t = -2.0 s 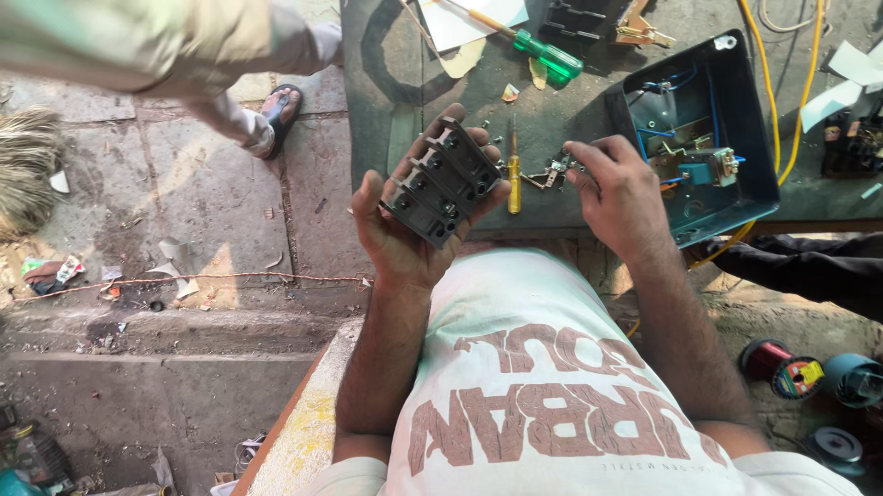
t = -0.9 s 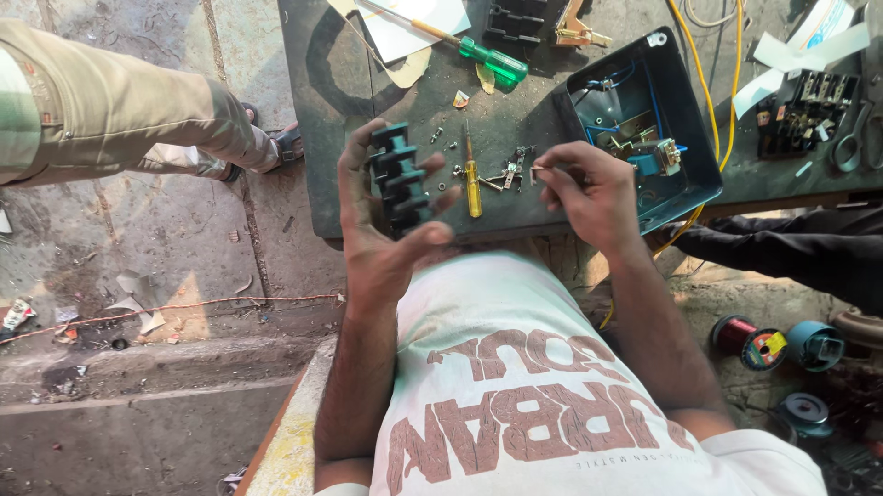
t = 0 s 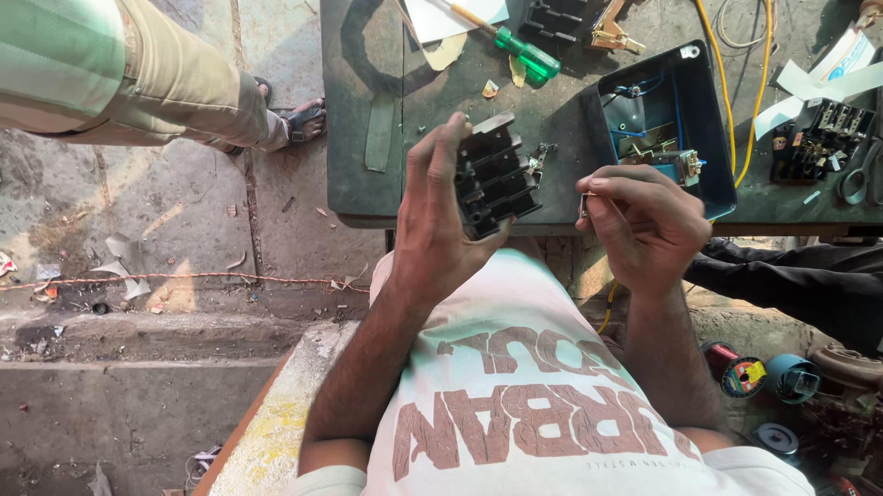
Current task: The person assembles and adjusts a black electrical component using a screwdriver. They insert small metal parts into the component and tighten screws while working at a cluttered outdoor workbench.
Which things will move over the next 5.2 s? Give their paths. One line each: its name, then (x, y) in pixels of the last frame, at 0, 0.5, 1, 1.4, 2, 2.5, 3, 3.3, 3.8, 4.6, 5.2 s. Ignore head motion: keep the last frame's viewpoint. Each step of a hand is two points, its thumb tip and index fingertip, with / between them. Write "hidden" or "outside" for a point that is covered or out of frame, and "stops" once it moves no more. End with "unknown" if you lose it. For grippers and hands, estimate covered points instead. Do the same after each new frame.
black plastic terminal block: (494, 175) (510, 176) (482, 179) (504, 181) (510, 166) (513, 162) (514, 168) (517, 170) (525, 175) (537, 188) (524, 183)
small metal contact strip: (584, 205) (526, 183) (494, 194) (508, 193) (498, 189) (498, 190) hidden hidden hidden hidden (499, 180)
left hand: (511, 219)/(454, 119) (520, 206)/(482, 150) (494, 198)/(465, 159) (522, 213)/(495, 154) (527, 205)/(486, 146) (526, 203)/(478, 147) (511, 201)/(494, 151) (509, 206)/(503, 156) (512, 205)/(520, 160) (523, 216)/(529, 164) (541, 219)/(494, 154)
right hand: (594, 191)/(594, 181) (524, 187)/(538, 186) (496, 220)/(507, 206) (511, 213)/(523, 203) (506, 204)/(518, 173) (505, 211)/(517, 183) (505, 217)/(508, 189) (512, 208)/(509, 186) (516, 196)/(522, 195) (523, 200)/(561, 143) (560, 216)/(564, 131)

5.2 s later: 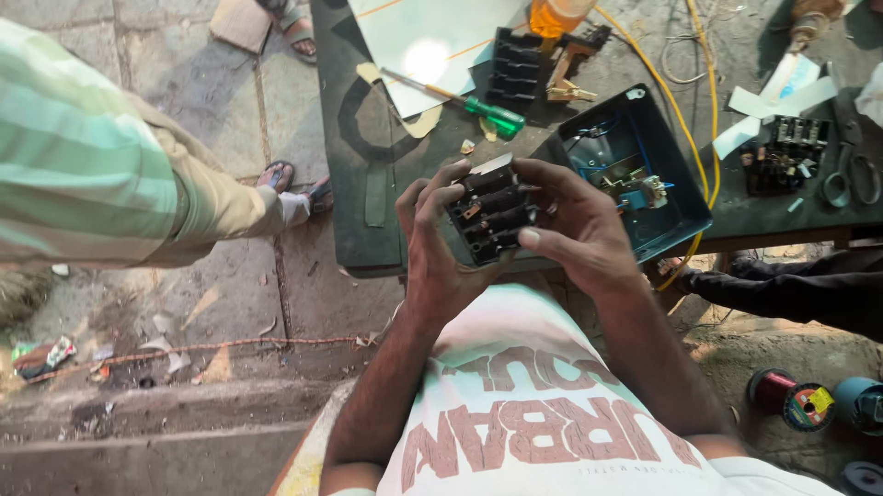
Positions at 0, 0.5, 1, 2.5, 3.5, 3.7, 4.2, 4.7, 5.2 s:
black plastic terminal block: (491, 211) (505, 212) (508, 213) (524, 236) (523, 242) (526, 241) (543, 245) (539, 245) (553, 252)
small metal contact strip: (470, 211) (486, 205) (489, 209) (508, 221) (506, 228) (509, 229) (521, 236) (519, 236) (528, 243)
left hand: (514, 241)/(458, 189) (517, 250)/(479, 208) (510, 254)/(477, 213) (530, 275)/(485, 238) (522, 280)/(498, 228) (517, 279)/(496, 231) (513, 279)/(497, 246) (514, 270)/(488, 254) (509, 282)/(504, 251)
right hand: (525, 235)/(521, 166) (540, 258)/(546, 171) (537, 259)/(548, 178) (514, 294)/(540, 219) (512, 305)/(550, 221) (509, 293)/(525, 232) (521, 297)/(530, 240) (517, 297)/(531, 237) (520, 306)/(541, 247)

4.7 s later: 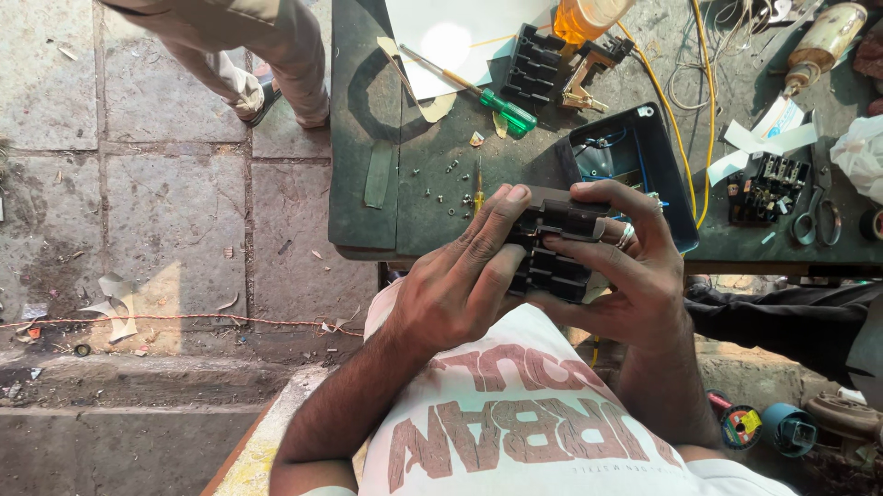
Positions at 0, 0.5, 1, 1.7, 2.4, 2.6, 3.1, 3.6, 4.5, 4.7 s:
black plastic terminal block: (556, 245) (572, 254) (574, 252) (572, 254) (563, 261) (559, 265) (425, 226) (354, 224) (387, 240) (389, 240)
small metal screw: hidden hidden hidden hidden hidden hidden hidden (469, 205) (450, 262) (450, 264)
left hand: (526, 268)/(505, 248) (520, 279)/(520, 247) (519, 271)/(519, 254) (537, 287)/(518, 244) (540, 308)/(535, 246) (540, 293)/(518, 255) (398, 295)/(410, 213) (314, 287)/(354, 195) (337, 291)/(402, 193) (336, 295)/(410, 193)
right hand: (525, 295)/(552, 236) (531, 305)/(563, 248) (537, 297)/(556, 242) (533, 302)/(549, 248) (541, 303)/(560, 248) (530, 307)/(547, 247) (585, 191)/(588, 175) (483, 213)/(475, 200) (458, 266)/(465, 251) (451, 269)/(455, 253)

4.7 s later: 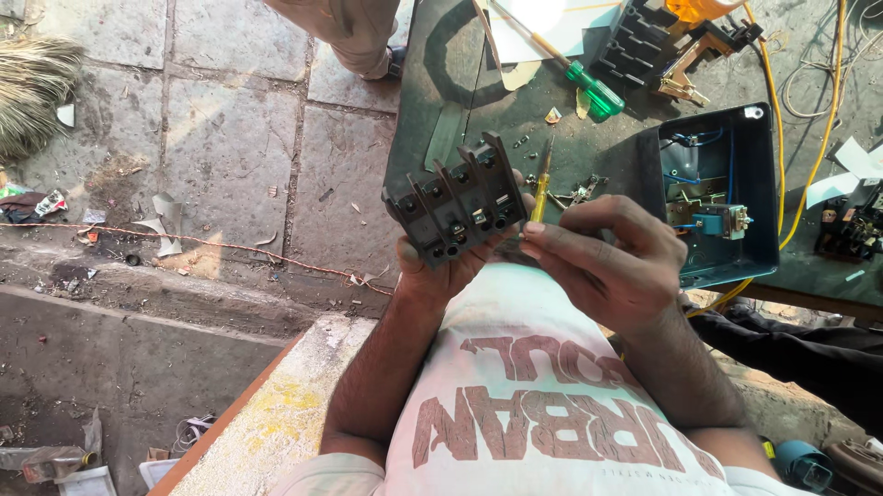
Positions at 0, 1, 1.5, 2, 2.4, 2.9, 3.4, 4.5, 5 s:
black plastic terminal block: (457, 201) (460, 199) (462, 196) (463, 194) (465, 194) (461, 197) (466, 195) (479, 193) (445, 178)
small metal screw: (523, 236) (489, 223) (493, 217) (500, 213) (486, 212) (485, 211) (493, 209) (503, 209) (468, 191)
left hand: (397, 246)/(485, 158) (408, 244)/(467, 170) (409, 242)/(465, 187) (415, 239)/(473, 189) (408, 242)/(476, 168) (411, 244)/(465, 170) (419, 236)/(463, 166) (431, 236)/(478, 180) (394, 225)/(439, 149)
right hand: (522, 241)/(533, 224) (513, 238)/(498, 213) (507, 228)/(505, 203) (513, 232)/(511, 202) (609, 153)/(600, 151) (572, 231)/(579, 224) (547, 235)/(560, 222) (529, 229)/(518, 221) (517, 211)/(548, 184)

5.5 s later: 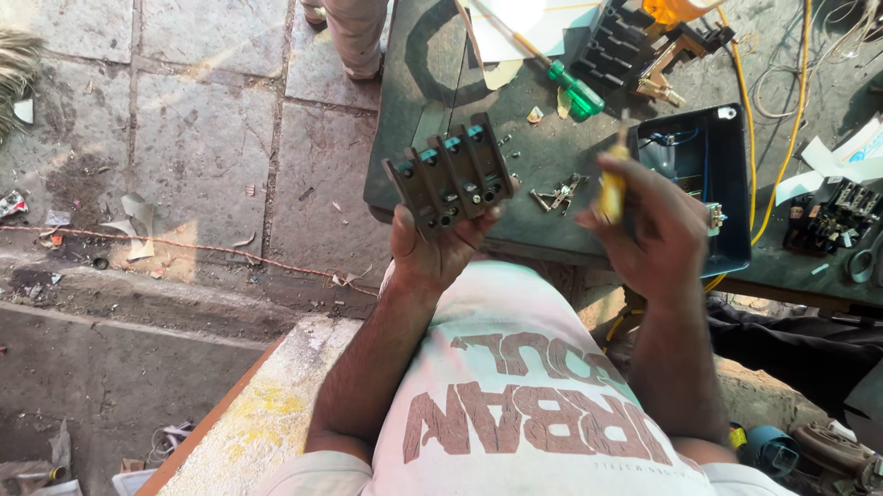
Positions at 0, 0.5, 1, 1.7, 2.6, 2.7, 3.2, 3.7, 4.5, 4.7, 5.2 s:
black plastic terminal block: (448, 178) (473, 185) (476, 188) (475, 188) (482, 189) stops
yellow-handled screwdriver: (613, 179) (600, 240) (600, 226) (589, 232) (579, 234) (585, 236) (592, 233) (591, 233) (586, 242) (582, 245) (587, 239)
small metal screw: (472, 190) (498, 207) (502, 210) (502, 210) (506, 214) stops
left hand: (394, 211)/(450, 146) (421, 224)/(463, 159) (422, 226)/(471, 164) (423, 223)/(470, 160) (427, 224)/(475, 166) (433, 221)/(479, 167) stops
right hand: (579, 213)/(611, 163) (601, 256)/(630, 212) (610, 234)/(632, 193) (573, 235)/(606, 198) (533, 265)/(609, 214) (555, 245)/(605, 212) (565, 234)/(614, 197) (555, 236)/(615, 201) (543, 252)/(604, 204) (527, 268)/(605, 216) (548, 245)/(597, 213)

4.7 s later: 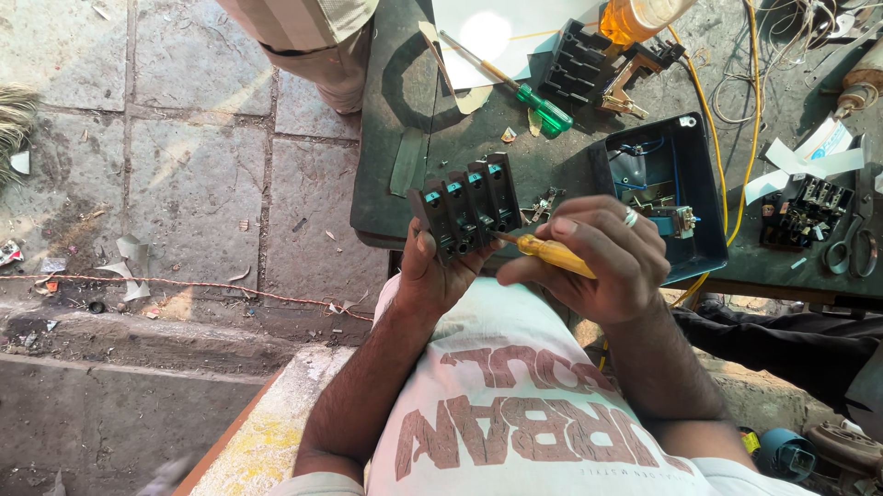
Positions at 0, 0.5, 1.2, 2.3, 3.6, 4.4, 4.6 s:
yellow-handled screwdriver: (546, 251) (549, 244) (541, 246) (545, 244) (546, 243) (564, 248) (535, 240)
left hand: (416, 240)/(463, 186) (414, 239)/(460, 188) (419, 235)/(458, 190) (417, 236)/(453, 201) (440, 244)/(468, 214) (441, 251)/(464, 218) (437, 251)/(431, 202)
right hand: (499, 276)/(562, 222) (516, 253)/(553, 219) (497, 268)/(547, 219) (532, 251)/(556, 237) (548, 266)/(579, 250) (556, 262)/(563, 239) (532, 263)/(582, 263)

